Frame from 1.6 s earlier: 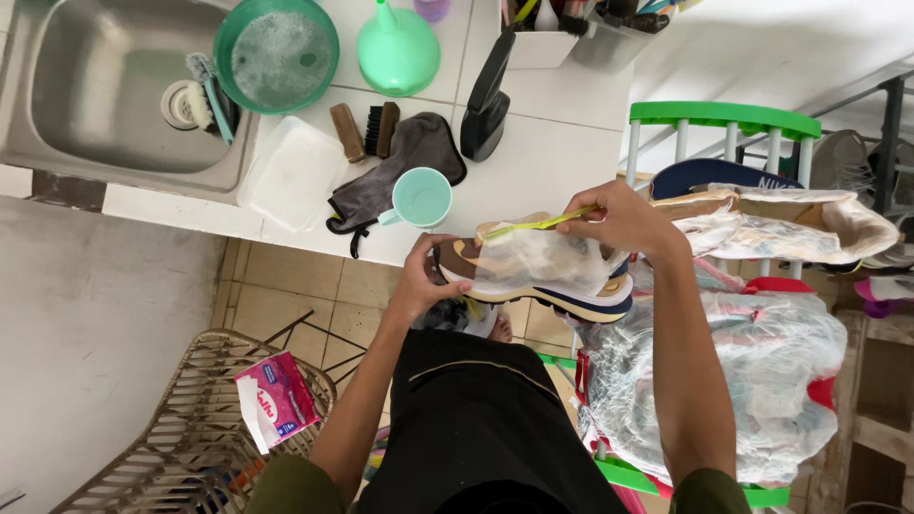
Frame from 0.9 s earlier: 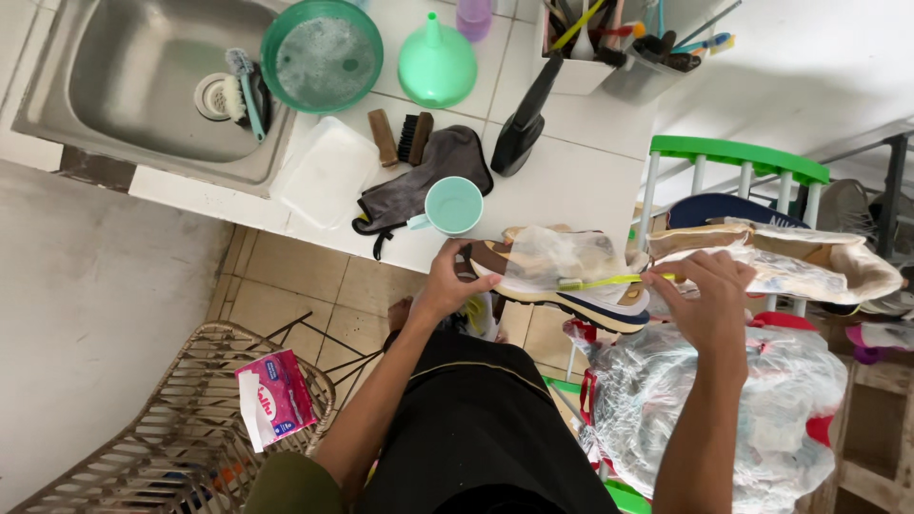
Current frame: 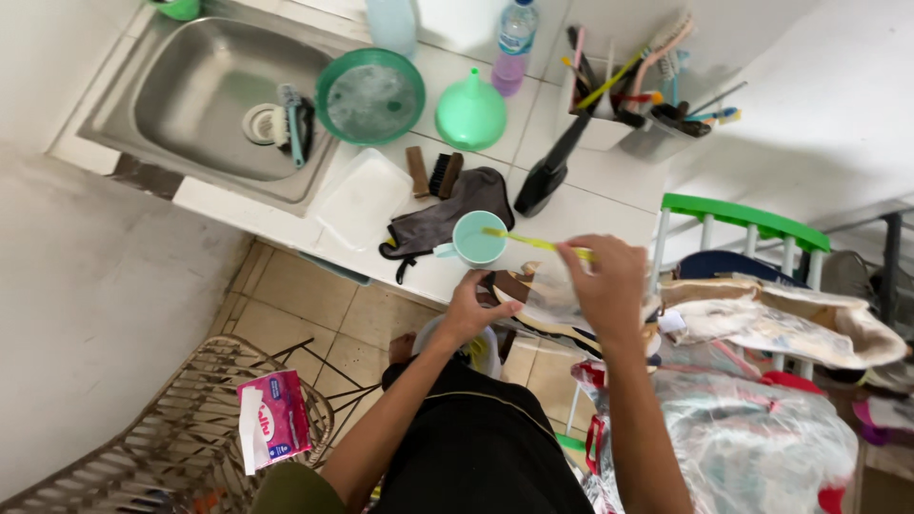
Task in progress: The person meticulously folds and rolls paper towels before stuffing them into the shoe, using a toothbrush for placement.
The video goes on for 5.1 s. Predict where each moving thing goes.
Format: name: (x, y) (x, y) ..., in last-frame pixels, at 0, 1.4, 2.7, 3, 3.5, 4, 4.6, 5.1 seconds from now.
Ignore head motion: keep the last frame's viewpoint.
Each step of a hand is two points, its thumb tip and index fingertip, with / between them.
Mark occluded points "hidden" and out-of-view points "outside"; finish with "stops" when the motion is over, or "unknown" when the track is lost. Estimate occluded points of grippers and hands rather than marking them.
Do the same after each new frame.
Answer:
brown and white sneaker: (550, 303) (576, 303) (570, 308) (555, 307) (546, 280) (563, 279) (547, 264) (556, 266)
yellow-green toothbrush: (540, 243) (631, 324) (588, 317) (547, 265) (527, 268) (578, 310) (530, 255) (583, 305)
left hand: (522, 302)/(500, 273) (514, 297)/(497, 273) (517, 303)/(495, 272) (510, 307)/(487, 280) (508, 311)/(475, 276) (503, 312)/(473, 278) (530, 326)/(486, 284) (527, 328)/(509, 306)
right hand: (554, 244)/(563, 248) (658, 323)/(665, 323) (611, 314)/(623, 316) (571, 272)/(576, 274) (548, 269)/(558, 275) (598, 315)/(609, 316) (546, 256)/(555, 259) (600, 306)/(612, 308)

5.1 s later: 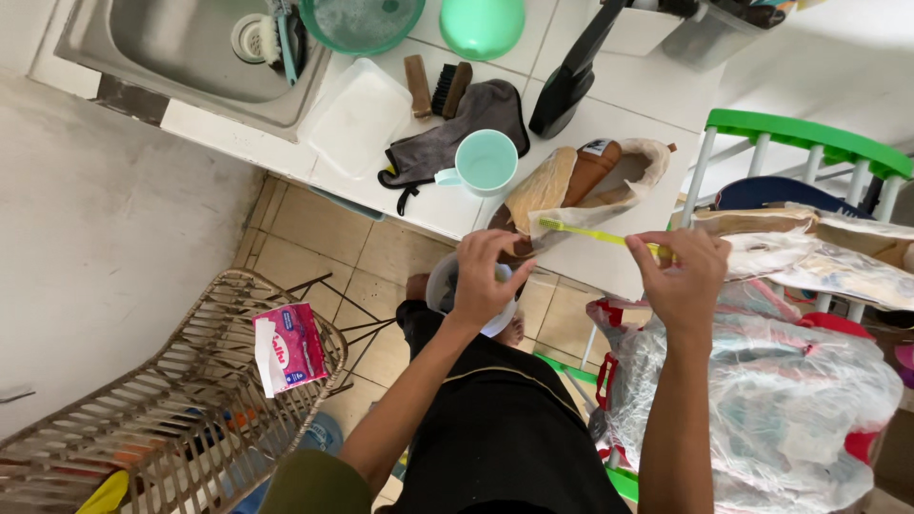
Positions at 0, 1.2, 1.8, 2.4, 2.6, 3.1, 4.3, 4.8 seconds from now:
yellow-green toothbrush: (603, 237) (632, 220) (636, 196) (650, 183) (525, 174) (698, 196) (613, 243) (624, 242)
left hand: (538, 263)/(518, 238) (565, 229)/(566, 219) (575, 254)/(566, 211) (586, 239)/(573, 236) (577, 226)/(570, 230) (615, 226)/(621, 199) (621, 186)/(621, 190) (632, 186)/(618, 199)
right hand: (622, 238)/(636, 240) (655, 227)/(669, 225) (658, 195)/(676, 200) (687, 194)/(693, 193) (534, 177)/(547, 175) (721, 213)/(740, 215) (607, 277)/(589, 280) (617, 279)/(596, 293)

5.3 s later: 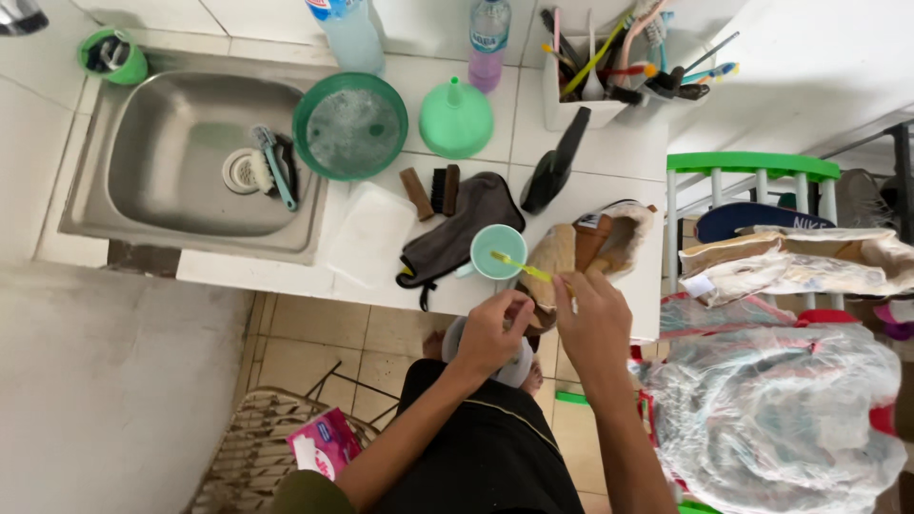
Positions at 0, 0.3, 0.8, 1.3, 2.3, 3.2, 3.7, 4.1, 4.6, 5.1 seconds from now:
brown and white sneaker: (583, 257) (583, 257) (591, 249) (589, 252) (590, 253) (601, 259) (589, 257) stops
yellow-green toothbrush: (528, 268) (506, 263) (622, 315) (569, 346) (570, 316) (560, 344) (570, 338) (456, 268) (511, 267) (648, 308)
left hand: (535, 303)/(530, 305) (515, 305)/(514, 307) (579, 307)/(585, 291) (582, 307)/(569, 301) (600, 292)/(571, 299) (609, 313)/(590, 298) (563, 333)/(565, 321) (462, 348)/(464, 347) (499, 297)/(501, 291) (590, 301)/(593, 273)
right hand: (553, 279)/(560, 282) (515, 269)/(526, 285) (649, 362)/(639, 361) (563, 374)/(545, 383) (566, 345)/(540, 348) (552, 367)/(531, 375) (588, 374)/(567, 377) (477, 286)/(482, 289) (522, 278)/(533, 279) (672, 320)/(676, 324)

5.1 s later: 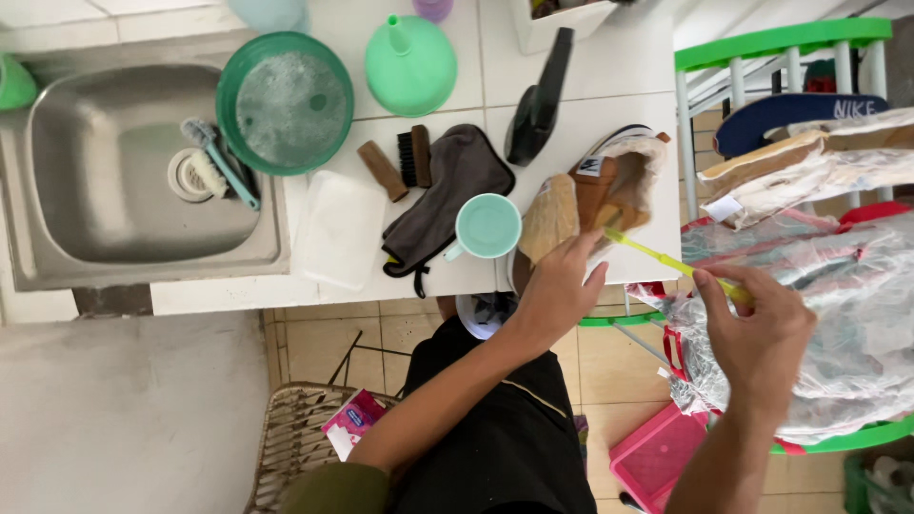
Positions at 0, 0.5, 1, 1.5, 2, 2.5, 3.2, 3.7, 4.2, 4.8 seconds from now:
brown and white sneaker: (590, 204) (591, 191) (619, 200) (629, 199) (615, 189) (614, 188) (611, 193) (587, 216) (577, 238) (588, 228)
yellow-green toothbrush: (671, 261) (581, 295) (569, 294) (628, 264) (641, 244) (646, 247) (595, 293) (524, 245) (601, 255) (625, 265)
left hand: (604, 265)/(602, 231) (609, 253)/(595, 238) (646, 241)/(621, 212) (652, 216)/(644, 210) (655, 208)/(648, 196) (655, 190)/(636, 199) (664, 226)/(623, 198) (548, 299)/(531, 284) (579, 300)/(510, 261) (576, 304)/(520, 282)
right hand: (701, 272)/(706, 275) (579, 321)/(563, 339) (560, 325)/(545, 343) (623, 301)/(591, 318) (637, 280)/(615, 299) (630, 283)/(606, 296) (594, 318)/(581, 343) (547, 256)/(555, 251) (611, 234)/(615, 222) (646, 259)/(643, 253)

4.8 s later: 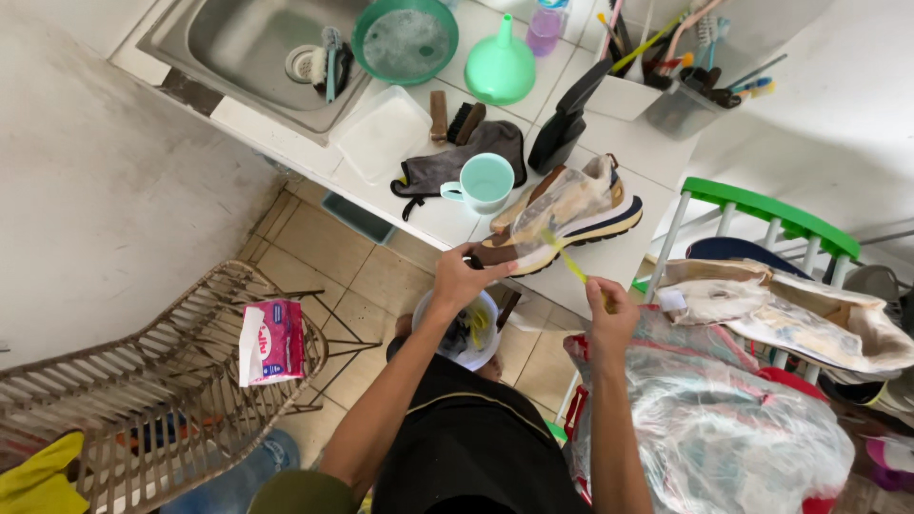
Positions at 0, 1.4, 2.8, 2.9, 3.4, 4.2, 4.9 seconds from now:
brown and white sneaker: (560, 218) (560, 251) (602, 245) stops
yellow-green toothbrush: (571, 264) (649, 266) (526, 198) stops
white paper towel: hidden hidden hidden hidden (275, 339) (242, 319) (236, 254)
left hand: (518, 267)/(487, 246) (538, 315)/(495, 270) (420, 290)/(421, 287) (391, 304)/(393, 301) (277, 361)/(259, 356) (206, 334)/(250, 321) (187, 281)/(184, 261)
right hand: (590, 280)/(591, 277) (665, 291)/(658, 310) (440, 226)/(433, 229) (372, 287)/(370, 279) (260, 347)/(287, 342) (263, 302)/(254, 295) (310, 273)/(295, 237)

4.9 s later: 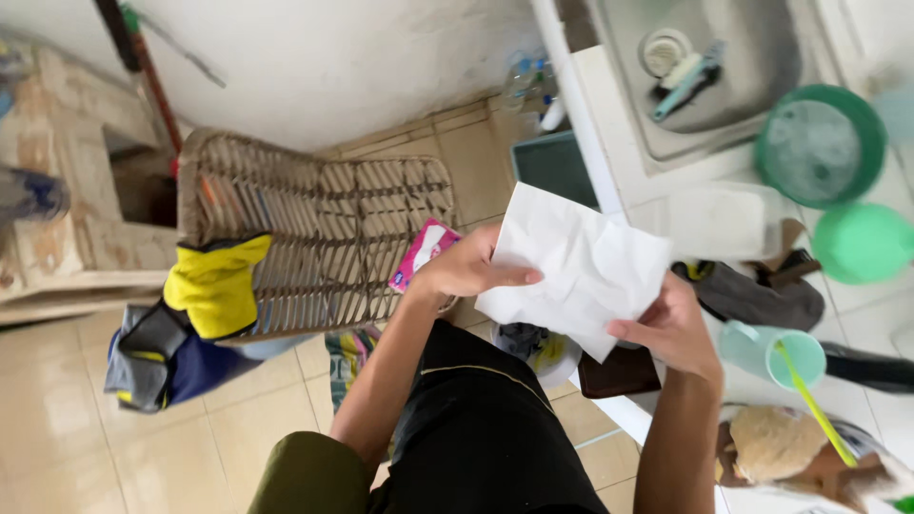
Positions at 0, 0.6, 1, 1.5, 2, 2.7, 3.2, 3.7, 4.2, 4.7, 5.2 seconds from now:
white paper towel: (576, 268) (632, 349) (610, 339) (593, 319) (546, 331) (469, 316) (477, 290) (534, 291) (673, 350) (711, 411) (727, 456)
left hand: (541, 278)/(549, 255) (631, 340)/(658, 346) (597, 377)/(608, 318) (584, 330)/(578, 328) (552, 352)/(533, 353) (410, 270)/(423, 299) (440, 281)/(432, 265) (524, 275)/(521, 278) (626, 311)/(621, 316) (691, 390)/(697, 363) (768, 372)/(752, 450)
right hand: (610, 328)/(618, 281) (634, 354)/(633, 308) (641, 336)/(634, 321) (604, 338)/(614, 327) (536, 348)/(550, 345) (461, 317)/(479, 335) (464, 307)/(468, 264) (516, 306)/(551, 277) (715, 374)/(718, 376) (729, 442)/(756, 435) (757, 455)/(774, 457)

